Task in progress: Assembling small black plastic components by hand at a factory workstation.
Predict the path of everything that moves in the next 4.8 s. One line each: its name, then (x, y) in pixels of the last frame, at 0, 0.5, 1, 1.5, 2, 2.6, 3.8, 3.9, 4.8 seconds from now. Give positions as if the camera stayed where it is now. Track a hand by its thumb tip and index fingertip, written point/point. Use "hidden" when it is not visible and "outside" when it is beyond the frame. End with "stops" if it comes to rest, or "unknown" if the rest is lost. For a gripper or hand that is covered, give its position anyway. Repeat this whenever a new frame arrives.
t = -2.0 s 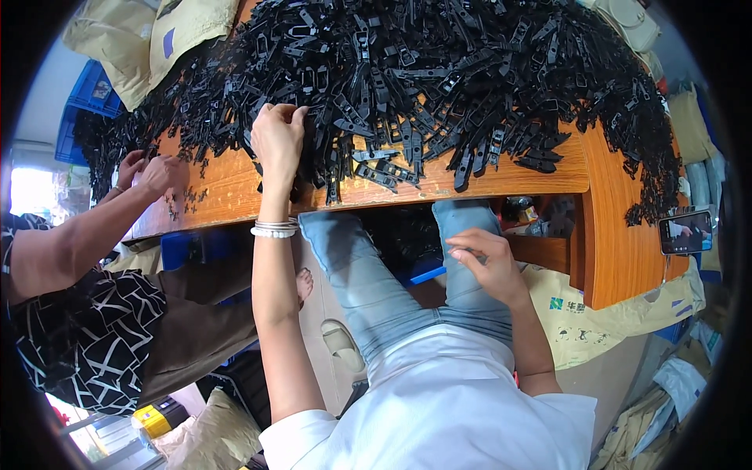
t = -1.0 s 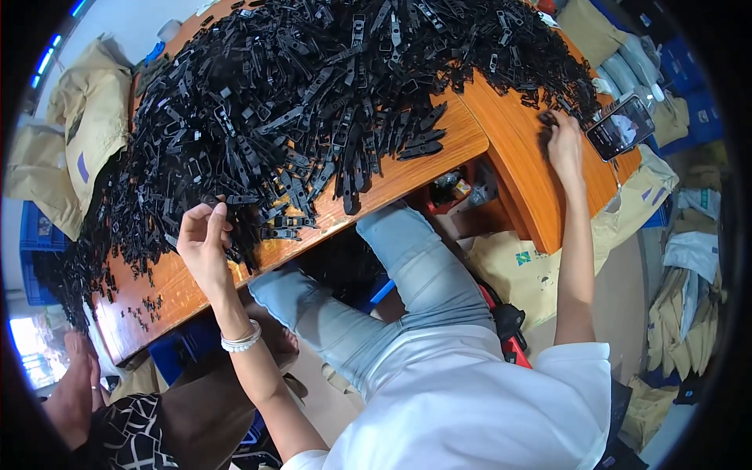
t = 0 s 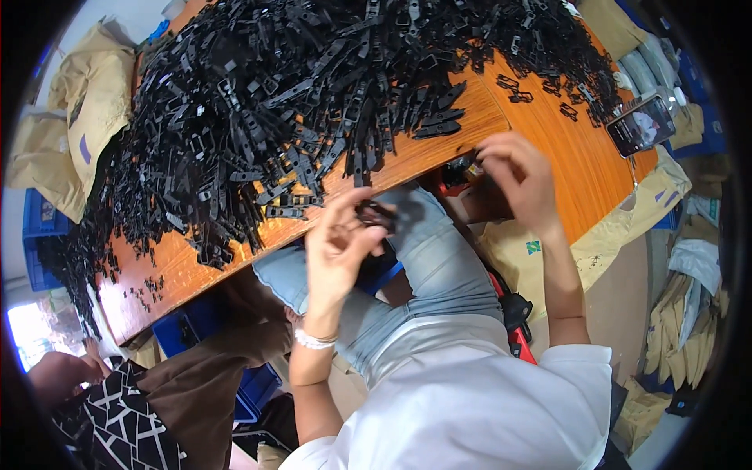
black plastic latch lever: (284, 211) (284, 211) (284, 211) (284, 211) (297, 216) (323, 247) (372, 211) (377, 222) (365, 243)
black plastic rectangular frame: (375, 216) (394, 243) (394, 249) (381, 236) (381, 216) (343, 231) (384, 209) (389, 221) (377, 240)
small black plastic clip: (475, 162) (407, 231) (397, 247) hidden hidden hidden hidden hidden hidden
left hand: (379, 230)/(365, 193) (380, 239)/(394, 206) (378, 236)/(404, 219) (365, 234)/(371, 217) (286, 228)/(278, 213) (322, 261)/(307, 245) (271, 130)/(270, 125) (254, 100)/(251, 97) (305, 46)/(294, 44)
right hand: (492, 161)/(490, 158) (432, 227)/(422, 230) (420, 236)/(412, 237) (398, 258)/(395, 236) (400, 224)/(397, 221) (358, 225)/(354, 224) (399, 208)/(389, 198) (401, 217)/(393, 210) (394, 235)/(388, 229)

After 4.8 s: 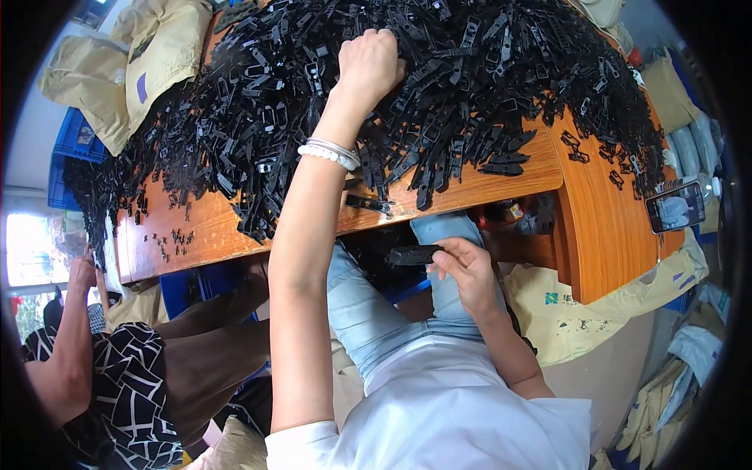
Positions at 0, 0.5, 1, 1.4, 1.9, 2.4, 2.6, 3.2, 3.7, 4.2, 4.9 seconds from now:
black plastic latch lever: (408, 255) (425, 225) (419, 246) (404, 258) hidden hidden hidden hidden hidden hidden hidden
black plastic rectangular frame: (419, 255) (441, 223) (433, 242) (417, 251) hidden hidden hidden hidden hidden hidden hidden
black plastic pointed cover: hidden (408, 174) (417, 225) (406, 247) hidden hidden hidden hidden hidden hidden hidden
left hand: (395, 54)/(384, 50) (376, 187)/(401, 164) (416, 261)/(409, 223) (411, 272)/(407, 242) (351, 240)/(348, 234) (470, 214)/(479, 166) (481, 219)/(479, 172) (169, 228)/(172, 210) (87, 270)/(91, 266) (253, 268)/(246, 253) (474, 234)/(481, 211)
right hand: (437, 254)/(431, 247) (458, 228)/(457, 213) (443, 243)/(451, 217) (432, 251)/(427, 226) (486, 233)/(478, 226) (472, 269)/(470, 269) (463, 262)/(463, 260) (445, 166)/(445, 166) (411, 163)/(411, 164) (420, 195)/(420, 196) (509, 245)/(513, 240)

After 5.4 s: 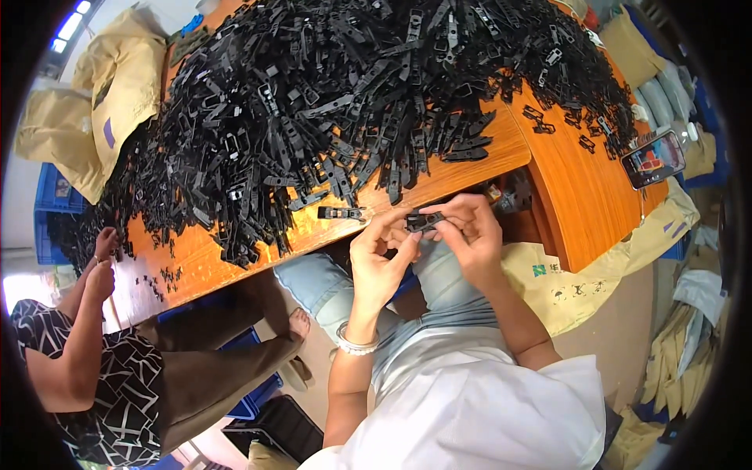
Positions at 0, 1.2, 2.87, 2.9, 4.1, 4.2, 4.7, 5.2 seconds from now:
black plastic latch lever: (341, 213) (355, 193) (337, 224) (338, 224) (367, 239) (373, 241) (373, 238) (385, 244)
black plastic rectangular frame: (424, 221) (368, 173) (340, 215) (340, 217) (374, 236) (379, 239) (383, 234) (398, 239)
left hand: (416, 235)/(408, 208) (377, 196)/(366, 174) (347, 229)/(331, 199) (348, 231)/(333, 201) (333, 228)/(364, 246) (349, 233)/(366, 245) (366, 236)/(369, 236) (255, 56)/(246, 61)
right hand: (438, 227)/(431, 211) (391, 170)/(384, 162) (361, 221)/(345, 212) (361, 225)/(346, 215) (387, 239)/(392, 239) (386, 245)/(392, 243) (395, 237)/(388, 223) (409, 239)/(401, 228)

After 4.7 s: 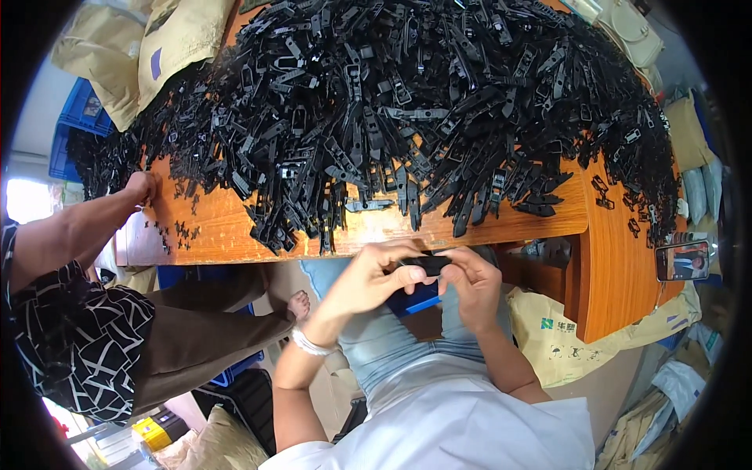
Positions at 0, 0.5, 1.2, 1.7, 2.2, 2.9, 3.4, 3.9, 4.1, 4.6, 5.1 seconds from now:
black plastic latch lever: (423, 264) (430, 271) (424, 270) (417, 281) hidden hidden hidden hidden hidden hidden hidden
black plastic pointed cover: hidden hidden (427, 244) (420, 266) hidden hidden hidden hidden hidden hidden hidden
black plastic rectangular frame: hidden hidden hidden hidden hidden hidden (350, 187) (405, 245) (405, 247) (445, 254) (497, 229)
left hand: (423, 265)/(422, 263) (348, 32)/(336, 33) (420, 260)/(415, 222) (424, 295)/(422, 259) (398, 271)/(393, 241) (309, 124)/(298, 129) (344, 190)/(340, 182) (386, 228)/(416, 226) (387, 230)/(416, 232) (404, 229)/(415, 230) (441, 201)/(435, 196)
right hand: (443, 268)/(440, 252) (455, 274)/(450, 261) (446, 276)/(445, 258) (435, 282)/(434, 255) (434, 285)/(428, 268) (458, 245)/(457, 239) (446, 174)/(430, 157) (427, 244)/(423, 233) (425, 251)/(424, 241) (452, 268)/(453, 254) (512, 238)/(506, 226)

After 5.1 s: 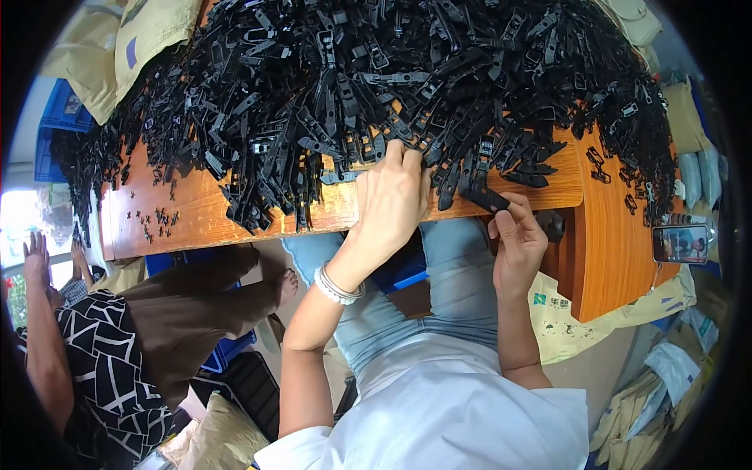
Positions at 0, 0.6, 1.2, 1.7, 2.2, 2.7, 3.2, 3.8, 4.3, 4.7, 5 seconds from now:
black plastic rectangular frame: (485, 200) (465, 223) (445, 234) (452, 214) (454, 222) (430, 241) (418, 251) hidden hidden hidden hidden
black plastic latch lever: hidden (441, 216) (425, 232) (436, 211) (438, 221) (416, 244) (405, 254) hidden hidden hidden hidden
black plastic pointed cover: hidden hidden hidden hidden (374, 100) (417, 223) (410, 240) hidden hidden hidden hidden
black plastic rectangular frame: hidden hidden hidden hidden hidden hidden hidden hidden (236, 125) (354, 188) (449, 233)
small black plastic clip: hidden hidden hidden hidden hidden (600, 177) (600, 177) (600, 177) (600, 177) (596, 185) (478, 232)
left hand: (424, 170)/(417, 165) (423, 214)/(418, 221) (450, 243)/(445, 240) (395, 31)/(380, 33) (357, 89)/(356, 77) (424, 224)/(418, 218) (416, 265)/(413, 224) (262, 133)/(254, 121) (226, 111)/(222, 114) (360, 207)/(360, 166) (443, 252)/(445, 214)
right hand: (502, 210)/(496, 197) (482, 227)/(477, 221) (456, 239)/(456, 227) (465, 218)/(457, 203) (469, 228)/(462, 209) (441, 254)/(438, 231) (429, 252)/(427, 221) (422, 257)/(412, 241) (575, 204)/(574, 196) (591, 193)/(595, 190) (469, 248)/(467, 236)

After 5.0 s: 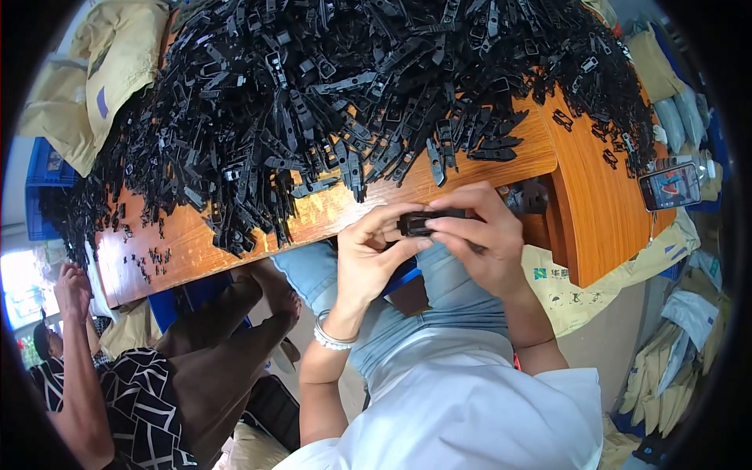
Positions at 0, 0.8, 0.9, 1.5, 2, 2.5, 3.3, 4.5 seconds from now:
black plastic latch lever: (315, 186) (316, 190) (315, 192) (327, 198) (354, 213) (366, 226) (416, 212) (402, 246)
black plastic rectangular frame: (423, 223) (442, 205) (439, 208) (410, 214) (389, 226) (384, 221) (430, 212) (417, 241)
left hand: (422, 242)/(416, 205) (311, 200)/(302, 187) (309, 200)/(298, 188) (318, 214)/(309, 208) (337, 225)/(332, 213) (369, 225)/(376, 239) (336, 13)/(318, 8) (399, 261)/(393, 217)
right hand: (445, 234)/(440, 223) (458, 216)/(451, 204) (454, 218)/(446, 207) (426, 230)/(422, 215) (408, 229)/(404, 223) (398, 231)/(404, 232) (448, 208)/(434, 205) (419, 242)/(410, 205)

